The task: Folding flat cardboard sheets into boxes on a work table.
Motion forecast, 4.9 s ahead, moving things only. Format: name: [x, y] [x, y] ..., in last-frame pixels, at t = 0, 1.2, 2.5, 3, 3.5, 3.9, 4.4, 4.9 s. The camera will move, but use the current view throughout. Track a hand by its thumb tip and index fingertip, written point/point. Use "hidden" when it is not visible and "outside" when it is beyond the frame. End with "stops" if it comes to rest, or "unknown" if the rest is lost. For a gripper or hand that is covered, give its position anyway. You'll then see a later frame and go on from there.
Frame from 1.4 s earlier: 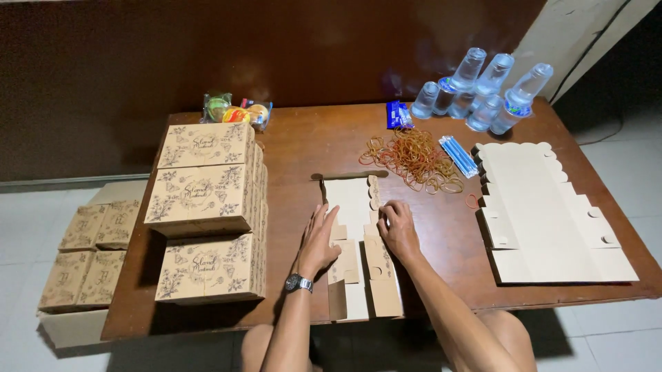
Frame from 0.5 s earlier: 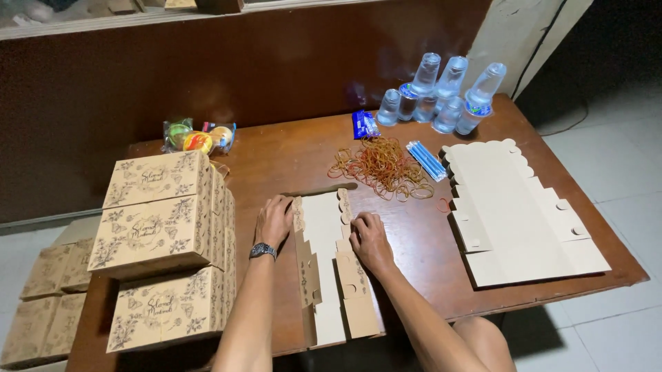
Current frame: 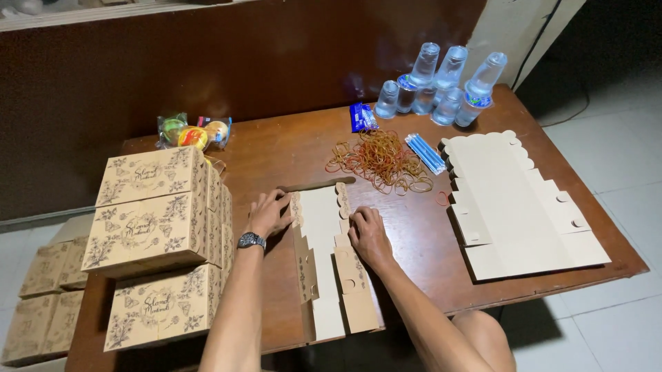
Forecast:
brown cardboard box blank with scalloped edge: [328, 258] [327, 260] [324, 258] [323, 259] [323, 253] [324, 247] [323, 239] [322, 238]
left hand: [291, 218]/[290, 196] [294, 235]/[288, 229] [293, 280]/[282, 262] [287, 280]/[287, 273] [286, 277]/[290, 275] [303, 292]/[302, 274] [305, 287]/[300, 271] [310, 284]/[296, 269]
right hand: [354, 227]/[351, 221] [359, 216]/[357, 213] [355, 220]/[360, 207] [293, 353]/[305, 335] [311, 332]/[311, 324] [312, 291]/[317, 291] [315, 283]/[315, 285] [315, 284]/[310, 285]

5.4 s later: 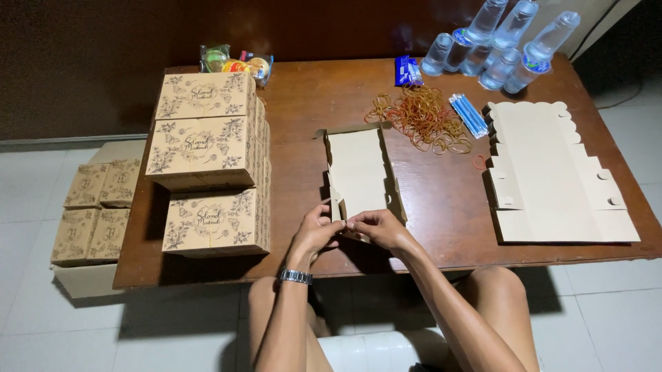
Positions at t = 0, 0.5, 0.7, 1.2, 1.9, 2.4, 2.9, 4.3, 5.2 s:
brown cardboard box blank with scalloped edge: [361, 183] [368, 184] [371, 185] [373, 190] [370, 191] [371, 191] [371, 191] [370, 182] [373, 180]
left hand: [345, 225]/[335, 212] [346, 222]/[339, 212] [352, 224]/[339, 207] [350, 226]/[346, 212] [344, 221]/[344, 227] [348, 222]/[348, 224] [344, 224]/[343, 226] [395, 229]/[395, 224] [396, 224]/[394, 217]
right hand: [350, 228]/[345, 225] [351, 225]/[346, 218] [350, 225]/[348, 218] [354, 222]/[346, 217] [353, 225]/[347, 219] [353, 227]/[344, 219] [349, 226]/[343, 215] [406, 225]/[405, 230] [397, 222]/[400, 226]

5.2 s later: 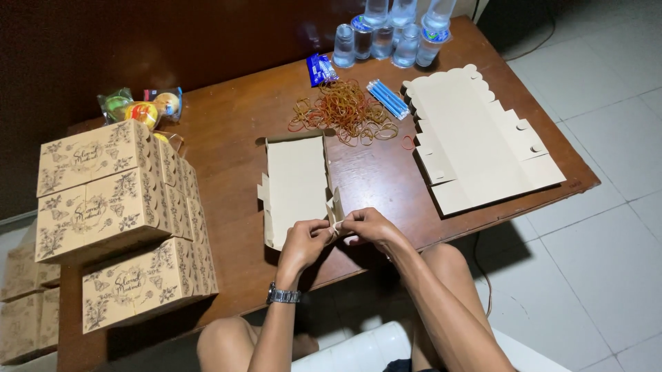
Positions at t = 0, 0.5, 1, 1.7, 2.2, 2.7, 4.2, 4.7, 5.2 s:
brown cardboard box blank with scalloped edge: [300, 191] [297, 192] [288, 197] [289, 198] [289, 199] [289, 200] [291, 197] [294, 203] [292, 208]
left hand: [330, 230]/[330, 223] [334, 232]/[333, 225] [324, 231]/[328, 220] [329, 230]/[329, 220] [328, 229]/[330, 218] [323, 231]/[330, 219] [261, 228]/[260, 231] stops
right hand: [335, 226]/[341, 229] [336, 227]/[339, 229] [345, 224]/[342, 224] [338, 227]/[335, 224] [334, 230]/[333, 226] [334, 229]/[343, 230] [248, 192]/[259, 193] [265, 189]/[270, 190] [263, 213]/[266, 215]

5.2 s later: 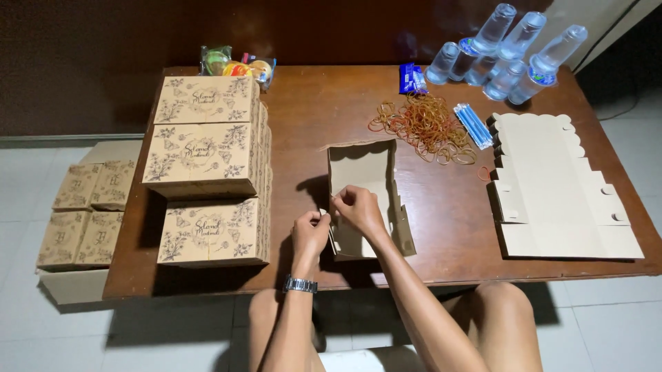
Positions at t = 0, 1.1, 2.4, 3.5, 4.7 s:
right hand: [335, 200]/[336, 202] [338, 222]/[336, 218] [339, 224]/[343, 221] [344, 217]/[340, 210] [342, 218]/[338, 211]

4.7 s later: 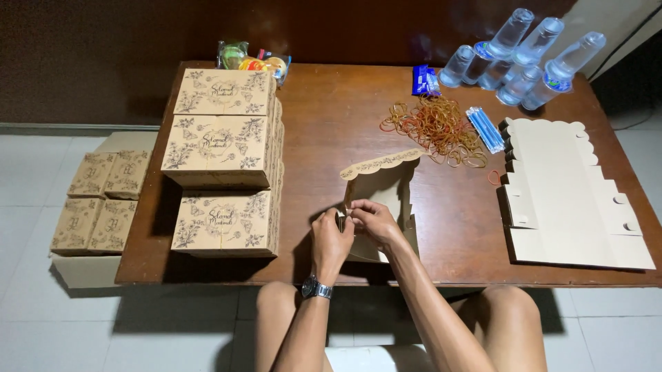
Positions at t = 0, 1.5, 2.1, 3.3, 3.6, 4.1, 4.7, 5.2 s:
brown cardboard box blank with scalloped edge: [381, 207] [374, 215] [376, 217] [366, 210] [359, 214] [359, 223] [353, 228] [351, 235]
left hand: [346, 218]/[342, 217] [339, 222]/[340, 224] [342, 215]/[335, 218] [393, 208]/[389, 208] [392, 218]/[387, 222] [399, 226]/[392, 221] [384, 237]/[376, 247] [387, 239]/[376, 251]
right hand: [350, 214]/[347, 207] [343, 223]/[343, 221] [392, 216]/[394, 214] [405, 237]/[409, 237] [402, 230]/[398, 232] [399, 232]/[392, 232] [401, 229]/[394, 232] [400, 227]/[396, 231]

